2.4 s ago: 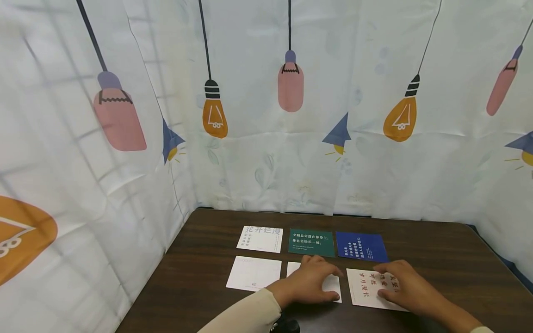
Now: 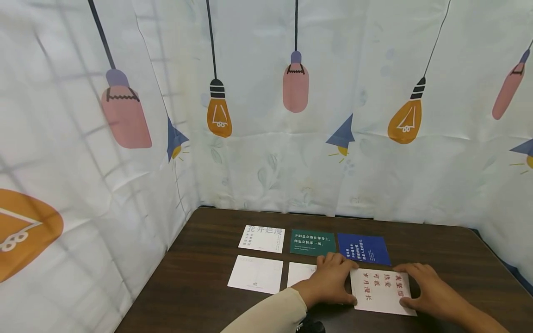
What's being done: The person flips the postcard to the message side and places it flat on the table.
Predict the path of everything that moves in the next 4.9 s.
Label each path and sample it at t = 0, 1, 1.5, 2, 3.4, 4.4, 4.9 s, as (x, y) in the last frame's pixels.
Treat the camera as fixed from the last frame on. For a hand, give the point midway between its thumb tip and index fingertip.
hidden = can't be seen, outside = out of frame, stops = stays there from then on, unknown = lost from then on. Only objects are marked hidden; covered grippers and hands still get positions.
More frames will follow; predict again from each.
white postcard with red lettering: (381, 291) (383, 281) (382, 278) (383, 276) (380, 286) (377, 290) (377, 291)
left hand: (353, 288) (348, 276) (347, 279) (346, 277) (349, 288) (347, 295) (346, 294)
right hand: (392, 291) (402, 287) (402, 285) (405, 287) (399, 295) (397, 303) (397, 303)

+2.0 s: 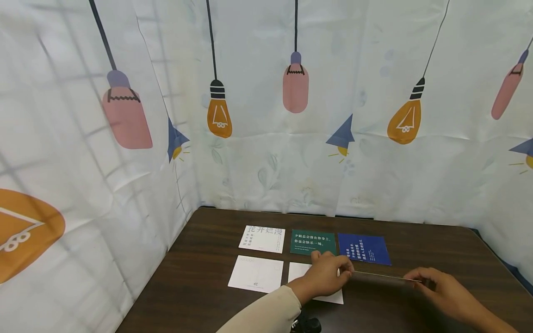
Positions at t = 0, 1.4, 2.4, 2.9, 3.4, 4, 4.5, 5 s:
white postcard with red lettering: (383, 276) (380, 285) (377, 290) stops
left hand: (346, 277) (349, 288) (347, 295) (346, 294) (338, 282) (322, 273) (314, 266) (303, 259)
right hand: (405, 287) (399, 294) (397, 303) (397, 303) (390, 292) (369, 277) (358, 269) (346, 261)

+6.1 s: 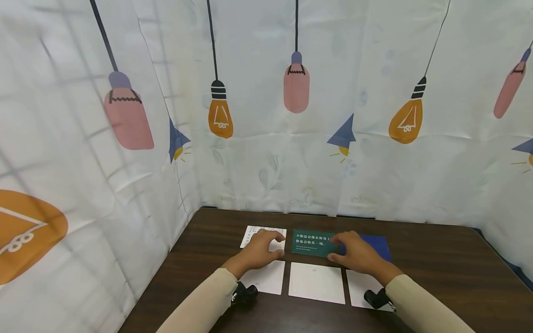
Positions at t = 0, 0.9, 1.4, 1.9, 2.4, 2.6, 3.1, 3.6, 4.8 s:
left hand: (276, 249) (254, 243) (249, 241) (242, 238) (237, 238) (236, 239) (238, 238) (237, 238) (237, 228)
right hand: (323, 253) (302, 248) (293, 245) (286, 245) (280, 244) (278, 242) (276, 240) (274, 242) (277, 232)

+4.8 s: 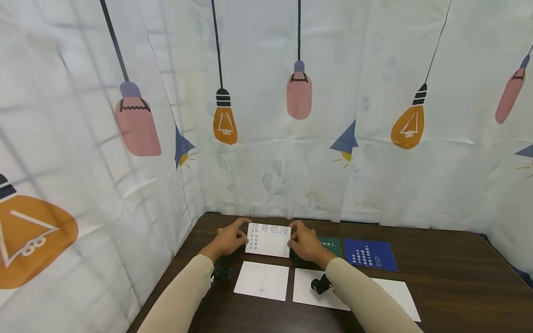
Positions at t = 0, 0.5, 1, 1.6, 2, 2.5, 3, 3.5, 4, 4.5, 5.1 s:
left hand: (241, 233) (239, 240) (238, 241) (239, 242) (238, 244) (242, 243) (242, 246) stops
right hand: (281, 236) (283, 243) (283, 244) (282, 245) (283, 247) (282, 248) (280, 251) stops

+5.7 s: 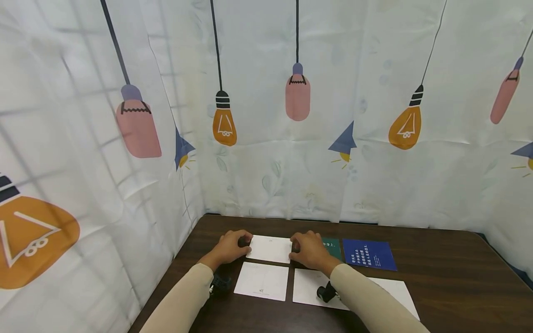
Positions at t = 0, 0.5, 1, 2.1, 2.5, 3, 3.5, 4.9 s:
left hand: (243, 246) (250, 247) (259, 247) (274, 247) (279, 247) (283, 246) (287, 246) (293, 247)
right hand: (282, 252) (289, 252) (294, 251) (310, 250) (312, 250) (317, 249) (321, 249) (329, 249)

